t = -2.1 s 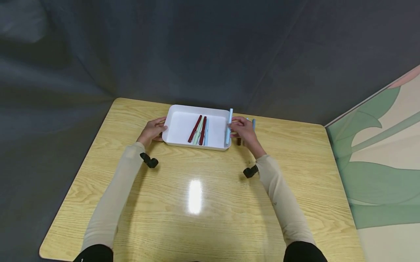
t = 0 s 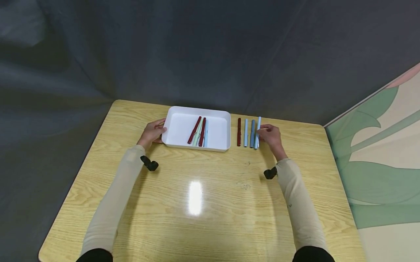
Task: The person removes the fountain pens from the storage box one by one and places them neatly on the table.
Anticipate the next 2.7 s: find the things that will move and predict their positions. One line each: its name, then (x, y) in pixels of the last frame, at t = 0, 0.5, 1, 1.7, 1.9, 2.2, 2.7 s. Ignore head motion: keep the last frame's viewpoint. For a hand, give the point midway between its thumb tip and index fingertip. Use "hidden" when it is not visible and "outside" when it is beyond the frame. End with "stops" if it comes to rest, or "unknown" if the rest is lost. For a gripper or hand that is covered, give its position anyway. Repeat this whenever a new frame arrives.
right hand: (263, 129) (264, 131) (265, 131) (266, 127) (264, 124) (261, 123) (253, 124)

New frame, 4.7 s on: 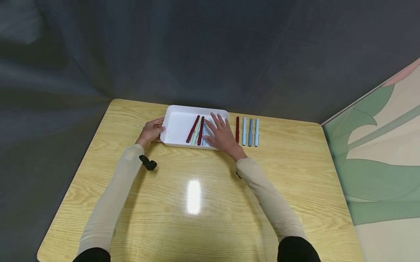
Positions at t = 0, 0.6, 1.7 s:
dark red fountain pen: (201, 131) (201, 131) (209, 132)

